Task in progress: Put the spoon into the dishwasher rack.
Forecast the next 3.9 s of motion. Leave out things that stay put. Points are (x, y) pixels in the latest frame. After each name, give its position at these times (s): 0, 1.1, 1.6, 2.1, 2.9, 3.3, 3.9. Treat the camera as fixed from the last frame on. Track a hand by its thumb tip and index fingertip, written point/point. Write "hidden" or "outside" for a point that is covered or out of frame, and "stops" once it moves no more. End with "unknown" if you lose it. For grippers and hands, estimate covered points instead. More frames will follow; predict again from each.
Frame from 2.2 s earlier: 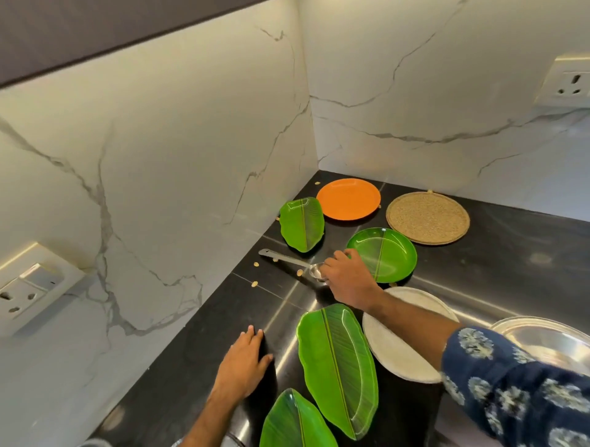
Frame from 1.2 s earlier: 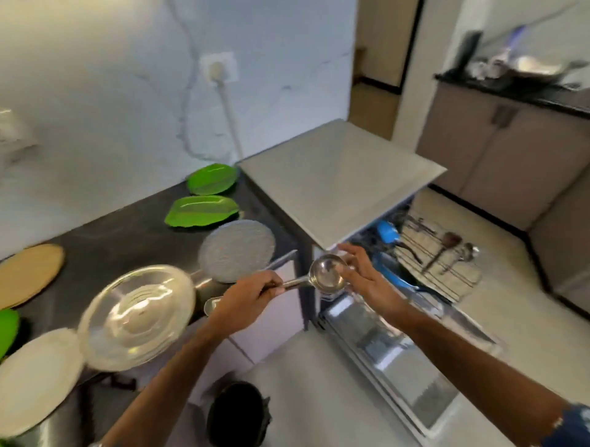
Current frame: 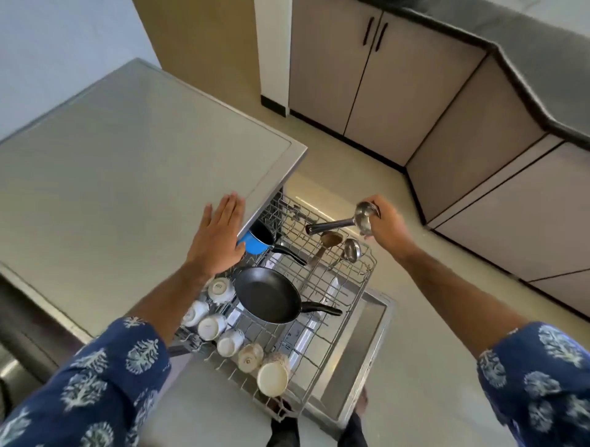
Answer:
steel ladle: (347, 222) (310, 224) (270, 197) stops
upper dishwasher rack: (281, 300) (281, 300) (281, 300) (285, 281) (265, 241) (262, 237) (287, 244)
lower dishwasher rack: hidden hidden hidden hidden (274, 254) (274, 254) (260, 258)
left hand: (241, 244)/(239, 200) (239, 243)/(239, 197) (245, 253)/(261, 212) (264, 247)/(262, 211) (258, 248)/(260, 212) (247, 252)/(259, 212) (239, 244)/(259, 213)
right hand: (371, 218)/(360, 209) (324, 221)/(325, 212) (342, 310)/(349, 323) (329, 302)/(332, 307) (249, 246)/(260, 252) (229, 252)/(248, 246) (256, 273)/(255, 274)

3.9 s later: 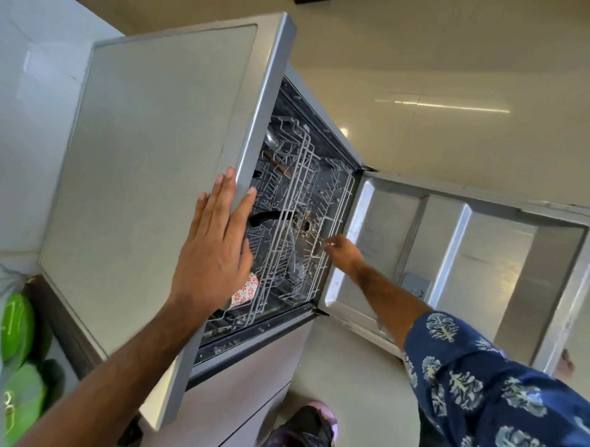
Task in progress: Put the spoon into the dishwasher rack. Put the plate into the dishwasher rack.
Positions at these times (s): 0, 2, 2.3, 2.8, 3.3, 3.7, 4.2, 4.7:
lower dishwasher rack: (318, 226) (389, 265) (389, 262) (372, 281) stops
left hand: (242, 238)/(244, 184) (251, 244)/(256, 197) (246, 237)/(253, 195) (281, 286)/(256, 218) outside outside outside outside
right hand: (323, 244)/(324, 244) (459, 310)/(456, 310) (474, 310)/(477, 298) (425, 330)/(417, 263) outside/(113, 446) outside outside outside

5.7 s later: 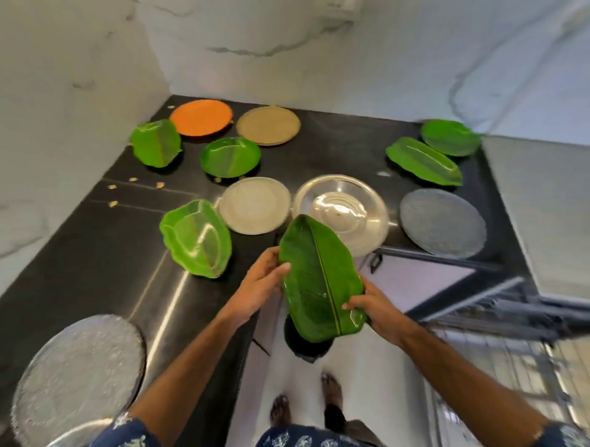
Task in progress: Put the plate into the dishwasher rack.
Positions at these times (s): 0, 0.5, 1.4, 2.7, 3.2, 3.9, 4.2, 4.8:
green leaf-shaped plate: (321, 278) (474, 376) (483, 370) (460, 324) (455, 333) (457, 337) stops
left hand: (286, 265)/(289, 257) (462, 352)/(467, 338) (500, 383)/(500, 369) (456, 323)/(457, 306) (445, 329)/(448, 319) (464, 364)/(469, 345) (496, 398)/(495, 364) (337, 397)/(320, 362)
right hand: (345, 312)/(334, 276) (499, 427)/(493, 400) (499, 419)/(507, 390) (467, 342)/(471, 331) (457, 346)/(464, 333) (469, 389)/(481, 372) (508, 414)/(518, 388) (386, 369)/(380, 330)

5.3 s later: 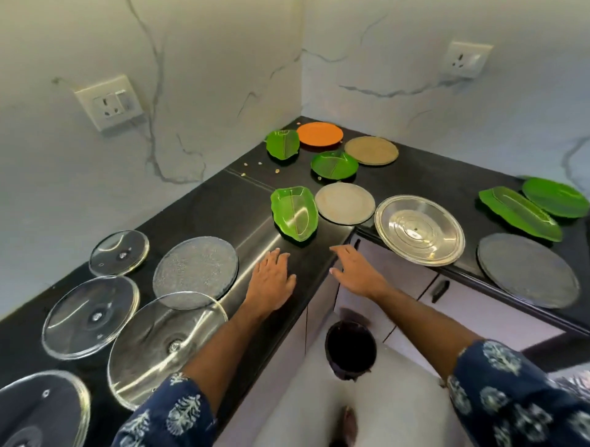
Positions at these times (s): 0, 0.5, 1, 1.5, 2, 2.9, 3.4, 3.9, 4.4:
green leaf-shaped plate: (295, 213) (296, 211) (315, 236) (432, 357) outside (529, 416) (515, 410) (525, 418) (524, 417)
left hand: (294, 274)/(287, 252) (285, 241)/(278, 228) (297, 237)/(286, 215) (390, 315)/(397, 301) outside (539, 418)/(524, 386) (512, 399)/(510, 383) (522, 420)/(521, 398) outside
right hand: (332, 270)/(332, 250) (309, 230)/(322, 218) (340, 253)/(338, 250) (455, 392)/(448, 366) outside (542, 444)/(535, 439) (525, 434)/(537, 426) outside/(539, 446) outside

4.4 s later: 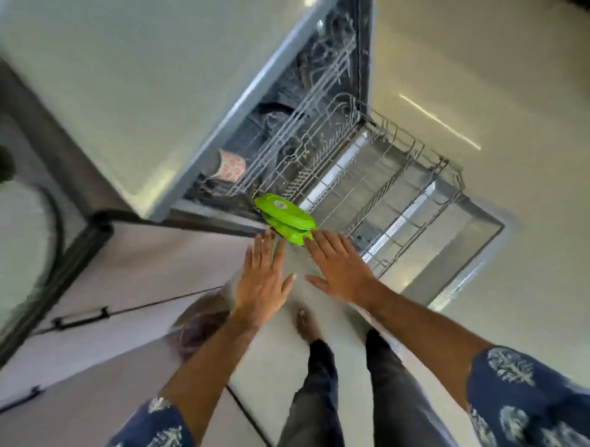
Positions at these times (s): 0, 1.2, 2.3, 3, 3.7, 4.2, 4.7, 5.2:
grey speckled plate: outside outside outside outside (303, 210) (284, 206) (280, 197) (286, 202)
left hand: (291, 275)/(275, 245) outside outside outside/(84, 435) (289, 236)/(280, 225) (288, 234)/(281, 223) (287, 237)/(281, 227) (287, 241)/(277, 221)
right hand: (308, 280)/(311, 240) outside outside outside (310, 221)/(302, 208) (287, 215)/(284, 207) (280, 203)/(278, 197) (287, 207)/(284, 202)

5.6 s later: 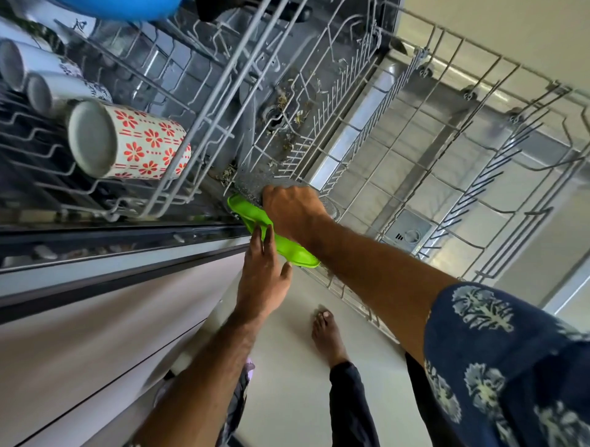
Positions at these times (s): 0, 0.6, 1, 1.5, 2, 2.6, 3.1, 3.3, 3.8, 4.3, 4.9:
off-white round plate: outside outside outside outside outside outside outside outside hidden (335, 280) (292, 160)
left hand: (287, 264)/(266, 228) (278, 305)/(254, 261) outside unknown
right hand: (276, 201)/(270, 192) (311, 273)/(298, 224) outside unknown

